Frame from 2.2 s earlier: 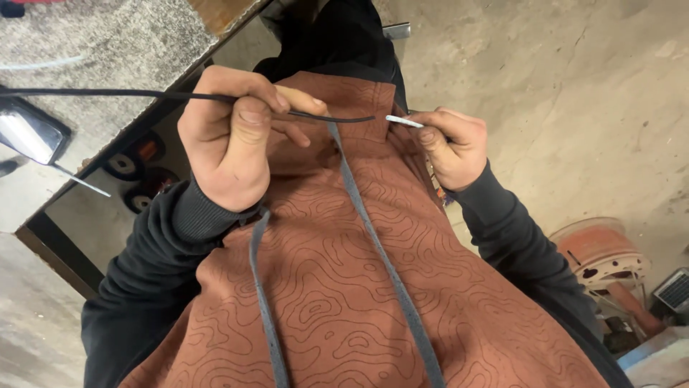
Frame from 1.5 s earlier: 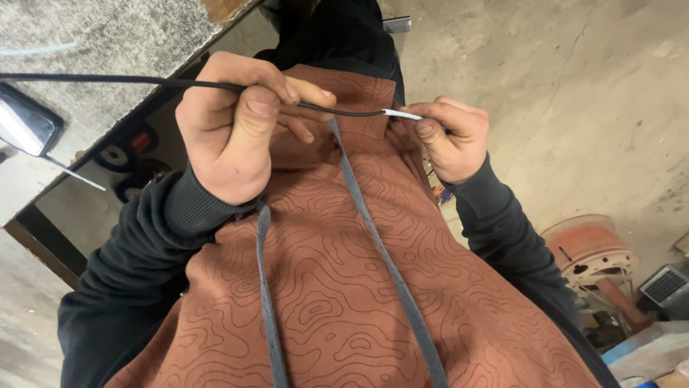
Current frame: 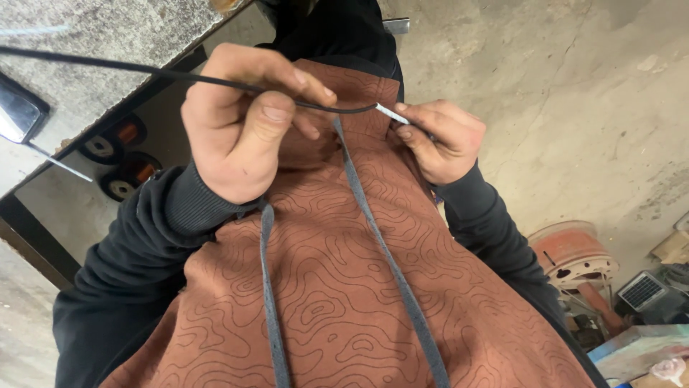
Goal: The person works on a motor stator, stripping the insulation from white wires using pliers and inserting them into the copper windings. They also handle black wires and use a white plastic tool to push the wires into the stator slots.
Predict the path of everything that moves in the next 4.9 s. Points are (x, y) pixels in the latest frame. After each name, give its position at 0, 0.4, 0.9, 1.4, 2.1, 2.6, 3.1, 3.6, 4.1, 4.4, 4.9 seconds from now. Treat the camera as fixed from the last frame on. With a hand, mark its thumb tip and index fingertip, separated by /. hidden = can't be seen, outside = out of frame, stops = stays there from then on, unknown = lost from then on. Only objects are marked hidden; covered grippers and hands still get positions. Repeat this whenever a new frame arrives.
black lead wire: (199, 79) (225, 73) (211, 133) (177, 122) (169, 108) (164, 100) (173, 79) (222, 78) (297, 54) (270, 6) (307, 157)
long white insulating sleeve: (396, 116) (392, 133) (394, 142) (384, 139) (380, 136) (386, 125) (382, 122) (378, 118) (356, 107) (315, 92) (279, 95)
left hand: (280, 94)/(291, 75) (335, 121)/(343, 114) (367, 143)/(372, 131) (361, 150)/(385, 122) (352, 140)/(368, 122) (334, 130)/(348, 98) (370, 132)/(389, 115) (321, 118)/(355, 71) (319, 99)/(368, 58) (259, 42)/outside (315, 177)/(345, 133)
right hand: (399, 124)/(404, 105) (399, 133)/(399, 120) (387, 148)/(395, 132) (382, 146)/(394, 131) (377, 146)/(384, 137) (382, 134)/(395, 117) (374, 126)/(385, 116) (366, 128)/(376, 114) (352, 120)/(358, 105) (314, 101)/(313, 82) outside

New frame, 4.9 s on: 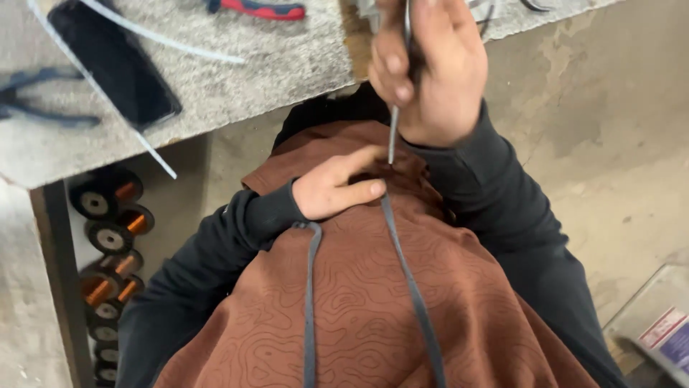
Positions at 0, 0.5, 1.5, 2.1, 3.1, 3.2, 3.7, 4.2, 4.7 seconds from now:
black lead wire: (391, 165) (256, 200) (196, 188) hidden (140, 50) (135, 54) (135, 50) (129, 21) (147, 52)
long white insulating sleeve: (396, 113) (293, 84) (280, 45) (309, 16) (192, 52) (188, 57) (182, 57) (179, 34) (204, 62)
left hand: (383, 186)/(403, 161) (264, 208)/(280, 206) (173, 234)/(174, 224) (292, 18)/outside (274, 27)/outside (275, 22)/outside (274, 19)/outside (273, 6)/outside (305, 27)/(303, 5)
right hand: (425, 1)/(396, 3) (309, 56)/(280, 68) (288, 32)/(266, 56) (301, 76)/(285, 48) (335, 7)/outside (334, 8)/outside outside outside (347, 8)/outside

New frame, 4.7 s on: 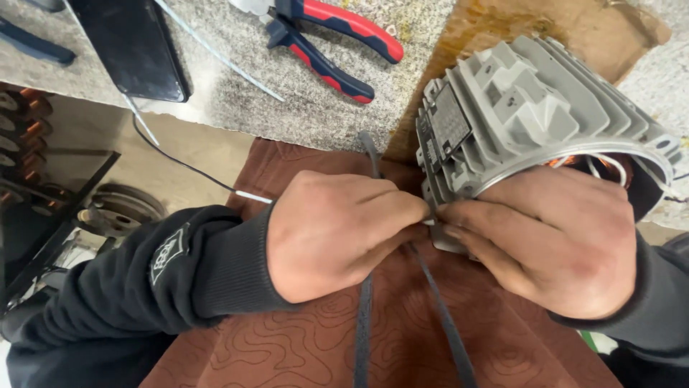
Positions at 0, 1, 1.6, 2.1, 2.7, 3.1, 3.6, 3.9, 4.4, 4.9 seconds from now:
black lead wire: (181, 163) (158, 181) (192, 165) (167, 180) (187, 181) (193, 185) (232, 172) (215, 176) (195, 186) (230, 179)
long white insulating sleeve: (258, 198) (226, 219) (190, 208) (198, 223) (193, 233) (207, 232) (381, 219) (387, 221) (222, 238) (289, 232)
left hand: (405, 240)/(418, 217) (370, 224)/(387, 199) (341, 213)/(368, 168) (375, 200)/(385, 171) (371, 220)/(361, 208) (374, 224)/(366, 222) (382, 220)/(368, 208) (386, 224)/(384, 209) (386, 240)/(382, 229) (391, 225)/(394, 205)
right hand: (462, 228)/(458, 208) (437, 214)/(429, 199) (407, 181)/(402, 167) (432, 178)/(419, 169) (425, 199)/(415, 179) (435, 209)/(413, 194) (437, 210)/(425, 179) (438, 211)/(427, 189) (442, 220)/(417, 200) (438, 210)/(418, 191)

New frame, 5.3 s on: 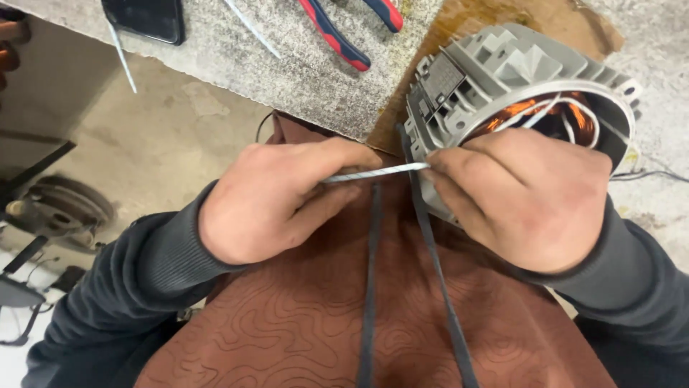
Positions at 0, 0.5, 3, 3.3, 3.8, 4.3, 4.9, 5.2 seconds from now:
long white insulating sleeve: (361, 175) (319, 191) (390, 163) stops
red and navy cutting pliers: (342, 22) (342, 22) (342, 22) (342, 22) (342, 22) outside (304, 155) (306, 185)
short cream sleeve: hidden hidden hidden hidden hidden outside (217, 69) (224, 151)
left hand: (349, 199)/(374, 160) (280, 212)/(305, 178) outside outside outside outside (198, 101)/(225, 59) (204, 159)/(214, 147)
right hand: (434, 176)/(436, 158) (419, 182)/(423, 164) outside outside (346, 231)/(353, 194) (341, 44)/outside (282, 190)/(277, 156) (308, 204)/(303, 165)

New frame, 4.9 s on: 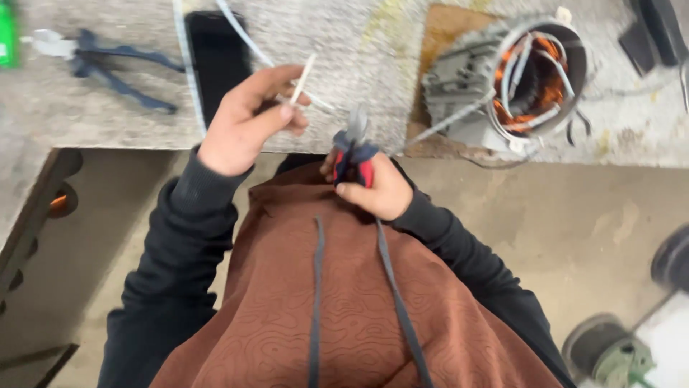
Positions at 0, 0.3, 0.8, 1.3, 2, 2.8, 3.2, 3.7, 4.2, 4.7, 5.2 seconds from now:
red and navy cutting pliers: (353, 154) (355, 192) (369, 182) (389, 180) (379, 180) (364, 176) (366, 180) (371, 183) (372, 187) (362, 174) (341, 111)
short cream sleeve: (301, 82) (292, 164) (328, 167) (369, 166) (368, 161) (353, 167) (357, 169) (358, 171) (359, 184) (325, 128) (341, 166)
left hand: (289, 108)/(303, 77) (278, 172)/(283, 162) (321, 182)/(324, 171) (366, 175)/(362, 167) (359, 169)/(356, 169) (339, 177)/(334, 179) (341, 183)/(340, 181) (340, 182)/(338, 181) (360, 190)/(355, 188) (328, 129)/(335, 123) unknown
right hand: (343, 188)/(331, 162) (356, 208)/(347, 172) (363, 205)/(361, 161) (383, 209)/(375, 159) (384, 207)/(369, 162) (371, 190)/(357, 151) (368, 189)/(356, 158) (374, 194)/(363, 166) (368, 190)/(366, 167) (362, 192)/(360, 156) (340, 133)/(354, 88)

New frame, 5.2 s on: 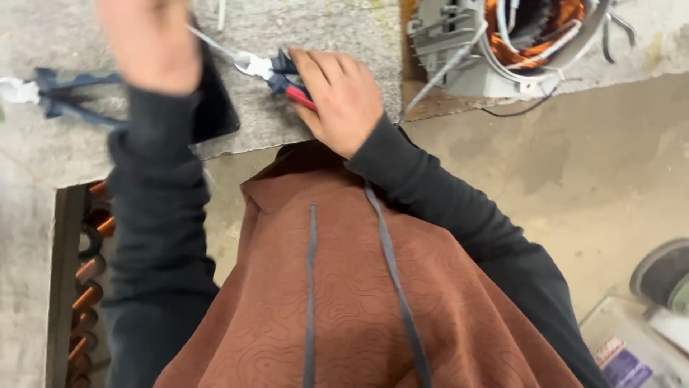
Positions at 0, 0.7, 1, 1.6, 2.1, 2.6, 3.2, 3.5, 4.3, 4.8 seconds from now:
black lead wire: hidden hidden hidden (393, 172) (377, 145) (370, 147) (367, 154) (380, 185) (375, 189) (379, 197)
long white insulating sleeve: (444, 70) (444, 70) (444, 70) (484, 55) (549, 30) (591, 53) (566, 79) (501, 80) (501, 38) (482, 66)
red and navy cutting pliers: (280, 78) (371, 49) stops
short cream sleeve: (296, 144) (334, 186) (353, 174) (343, 190) (334, 195) (332, 200) (341, 212) (340, 204) (407, 170) (436, 158)
right hand: (297, 103)/(292, 44) (423, 143)/(423, 132) (404, 139)/(405, 127) (400, 177)/(391, 158) (374, 150)/(368, 147) (382, 144)/(375, 131) (372, 152)/(368, 144) (345, 196)/(339, 189) (405, 181)/(398, 168) (444, 164)/(424, 162)

